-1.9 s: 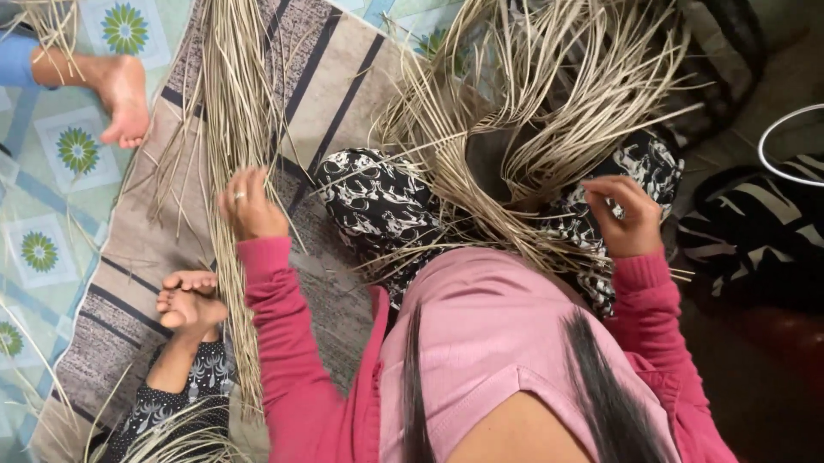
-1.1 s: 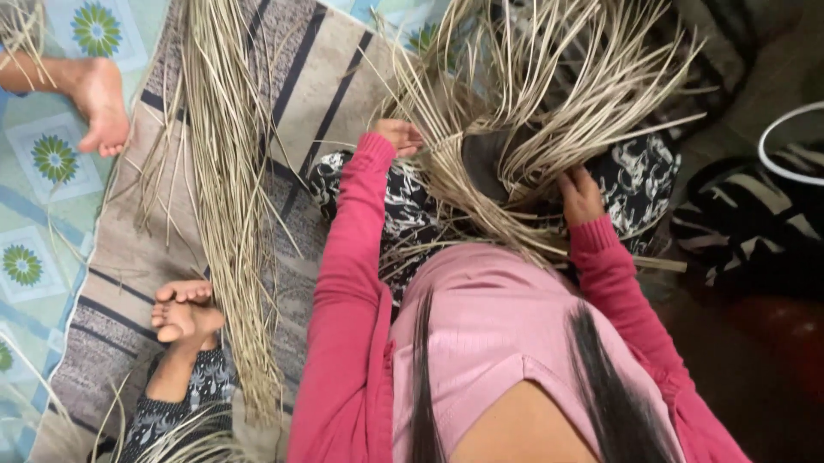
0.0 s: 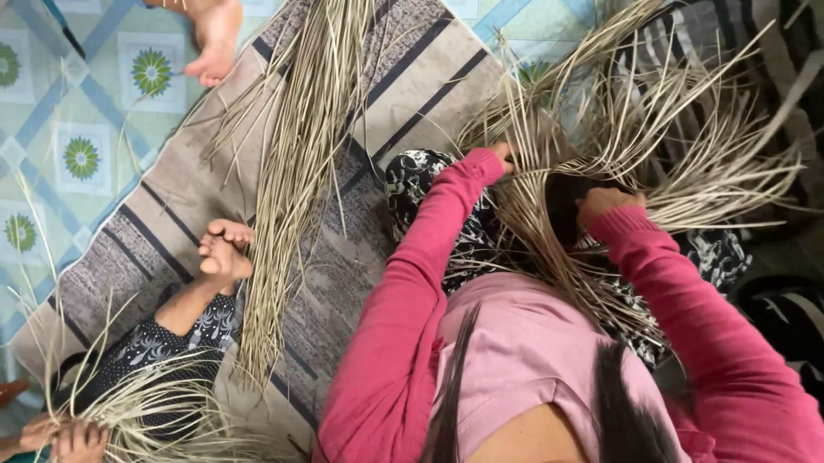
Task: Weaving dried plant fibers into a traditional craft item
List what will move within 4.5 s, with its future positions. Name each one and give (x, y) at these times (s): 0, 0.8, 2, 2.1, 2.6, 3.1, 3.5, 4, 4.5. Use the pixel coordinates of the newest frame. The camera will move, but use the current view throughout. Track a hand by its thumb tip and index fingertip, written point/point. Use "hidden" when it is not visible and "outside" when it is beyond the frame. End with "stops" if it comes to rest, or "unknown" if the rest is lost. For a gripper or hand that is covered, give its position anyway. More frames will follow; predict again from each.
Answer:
partly woven straw basket with long loose fibers: (566, 186) (589, 190) (593, 216) (594, 213) (585, 201) (586, 195) (595, 190) (612, 197) (593, 206)
left hand: (511, 174)/(510, 164) (534, 177)/(533, 173) (525, 190)/(538, 176) (529, 192)/(537, 179) (514, 201)/(521, 190) (518, 195)/(522, 180) (518, 186)/(532, 178) (575, 191)/(554, 191) (535, 209)/(530, 210)
right hand: (579, 206)/(593, 217) (603, 214)/(609, 219) (633, 247)/(637, 264) (633, 249)/(637, 266) (615, 231)/(615, 240) (613, 225)/(614, 224) (618, 217)/(622, 218) (557, 296)/(546, 266) (680, 342)/(652, 314)

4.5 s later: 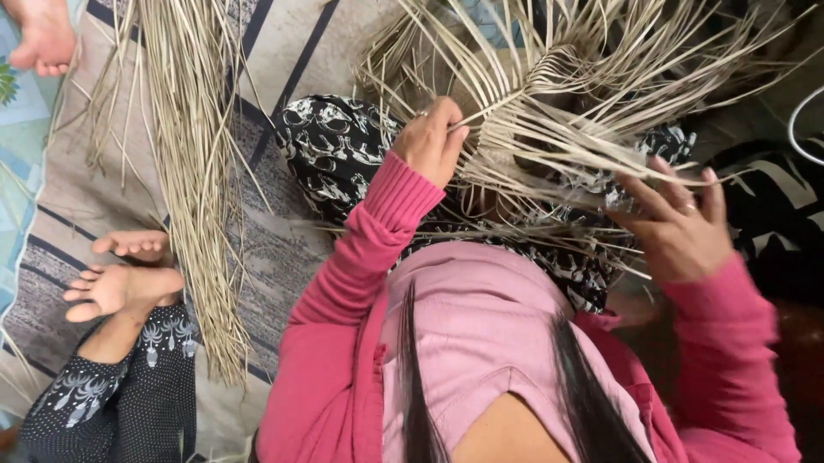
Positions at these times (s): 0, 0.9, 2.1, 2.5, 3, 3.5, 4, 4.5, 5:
partly woven straw basket with long loose fibers: (525, 105) (515, 124) (528, 108) (529, 105) (527, 102) (521, 103) (524, 106) (516, 114) (513, 117)
left hand: (459, 123)/(452, 126) (429, 252)/(437, 227) (491, 122)/(480, 123) (478, 124)/(472, 127) (483, 123)/(479, 130) (483, 128)/(476, 133) (479, 137)/(476, 136) (481, 134)/(478, 130) (480, 131)/(478, 130)
right hand: (635, 241)/(605, 217) (528, 242)/(511, 225) (545, 176)/(542, 171) (591, 151)/(592, 141) (561, 85)/(547, 74) (532, 52)/(532, 45) (527, 113)/(518, 113) (497, 15)/(488, 27) (490, 116)/(488, 106)

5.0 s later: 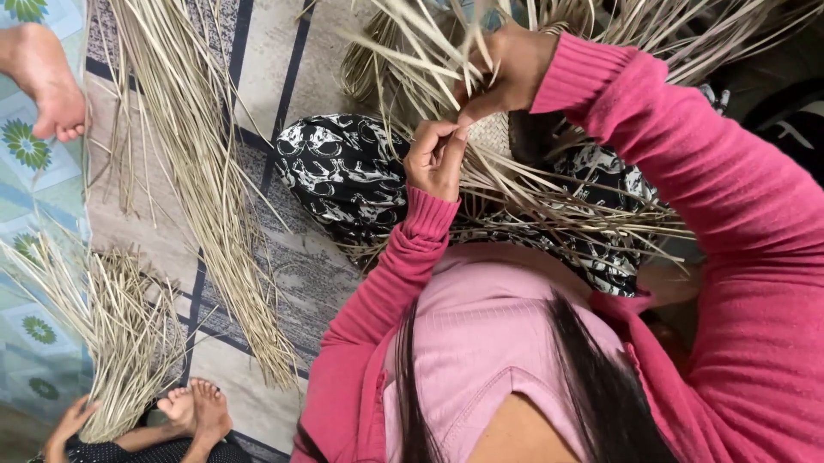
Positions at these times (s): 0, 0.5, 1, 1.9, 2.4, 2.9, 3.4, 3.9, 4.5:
partly woven straw basket with long loose fibers: (502, 109) (515, 97) (520, 102) (521, 116) (515, 117) (511, 115) (508, 113) stops
left hand: (466, 134)/(463, 134) (464, 140)/(465, 140) (470, 140)/(470, 138) (475, 131)/(469, 127) (482, 134)/(478, 125) (471, 130)/(472, 130) (471, 123)/(472, 132) (468, 124)/(468, 132) (473, 122)/(474, 112)
right hand: (473, 118)/(469, 105) (479, 132)/(467, 116) (474, 104)/(470, 108) (479, 112)/(492, 97) (467, 103)/(478, 98) (470, 103)/(478, 99) (494, 96)/(491, 110) (465, 86)/(465, 91) (463, 91)/(471, 81)

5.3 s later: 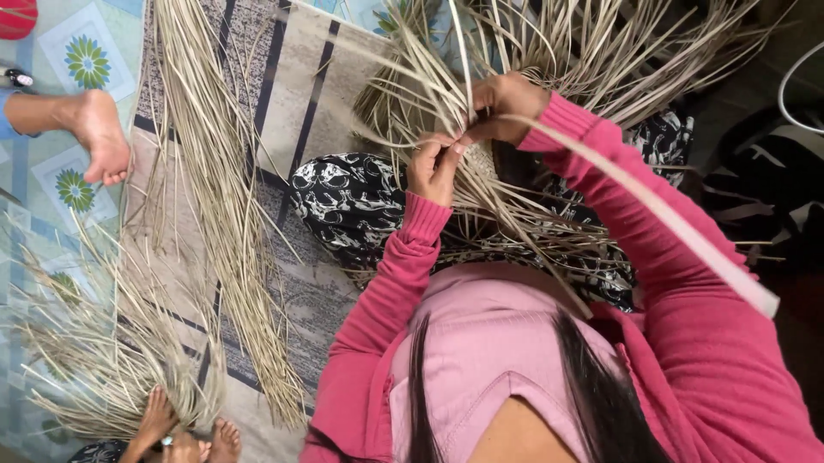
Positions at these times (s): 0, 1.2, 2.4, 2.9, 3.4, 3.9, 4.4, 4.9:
left hand: (462, 146)/(462, 148) (459, 140)/(458, 150) (472, 128)/(467, 150) (473, 130)/(469, 118) (471, 131)/(469, 114) (478, 136)/(474, 120) (467, 128)/(460, 129) (467, 143)/(472, 126)
right hand: (467, 139)/(474, 133) (471, 137)/(471, 134) (483, 134)/(496, 136) (478, 113)/(469, 102) (494, 133)/(489, 131) (485, 106)/(483, 102) (482, 128)/(481, 122) (478, 102)/(470, 98)

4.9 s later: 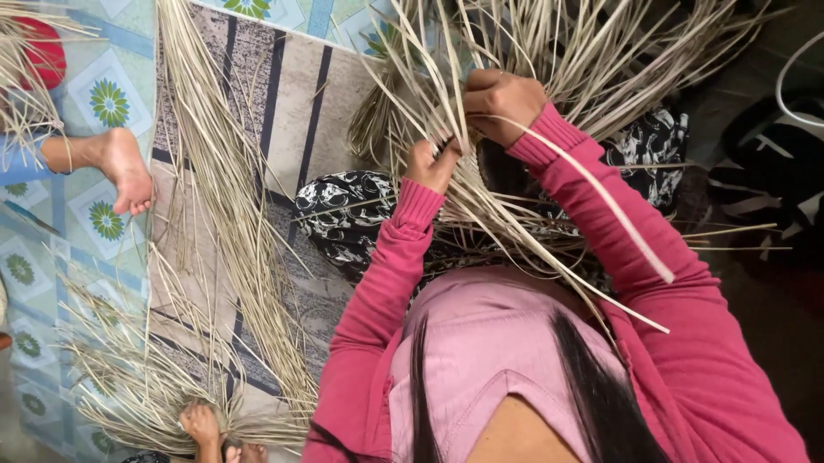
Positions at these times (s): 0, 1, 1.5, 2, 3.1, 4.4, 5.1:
partly woven straw basket with long loose fibers: (489, 135) (493, 128) (498, 136) (502, 141) (500, 132) (499, 122) (504, 129)
left hand: (461, 146)/(464, 129) (475, 139)/(466, 115) (465, 143)/(457, 120) (473, 142)/(468, 124) (478, 141)/(469, 123) (484, 139)/(475, 121) (486, 139)/(481, 132)
right hand: (466, 105)/(457, 102) (495, 103)/(491, 98) (482, 119)/(480, 116) (474, 117)/(474, 112) (513, 113)/(510, 108) (490, 18)/(480, 10) (509, 133)/(513, 130)

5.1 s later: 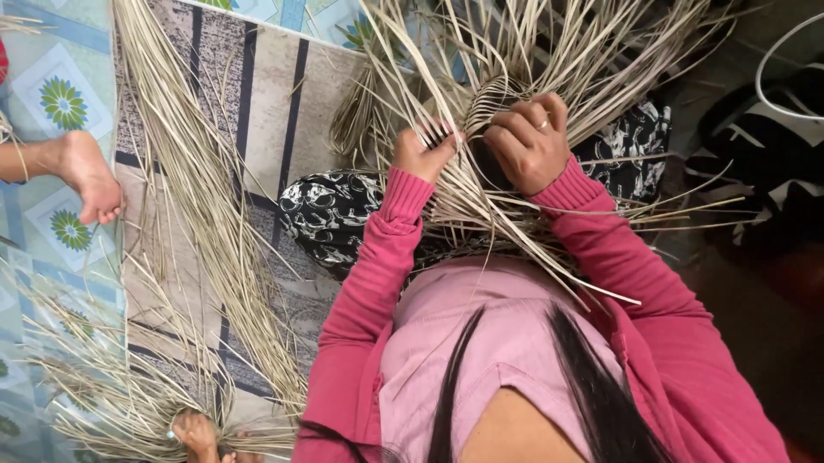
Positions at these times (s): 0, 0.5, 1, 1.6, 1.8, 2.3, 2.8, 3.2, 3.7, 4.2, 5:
partly woven straw basket with long loose fibers: (479, 131) (487, 141) (483, 142) (469, 135) (473, 142) (466, 152) (463, 145) (459, 145) (464, 136) (468, 135) (474, 128)
left hand: (462, 141)/(457, 133) (467, 150)/(454, 122) (461, 141)/(454, 120) (442, 90)/(403, 87) (363, 64)/(366, 76) (400, 178)/(401, 159) (418, 154)/(416, 154) (422, 155)/(416, 158) (410, 158)/(416, 147) (426, 168)/(424, 144) (434, 162)/(423, 134)
right hand: (484, 136)/(488, 133) (459, 89)/(457, 85) unknown

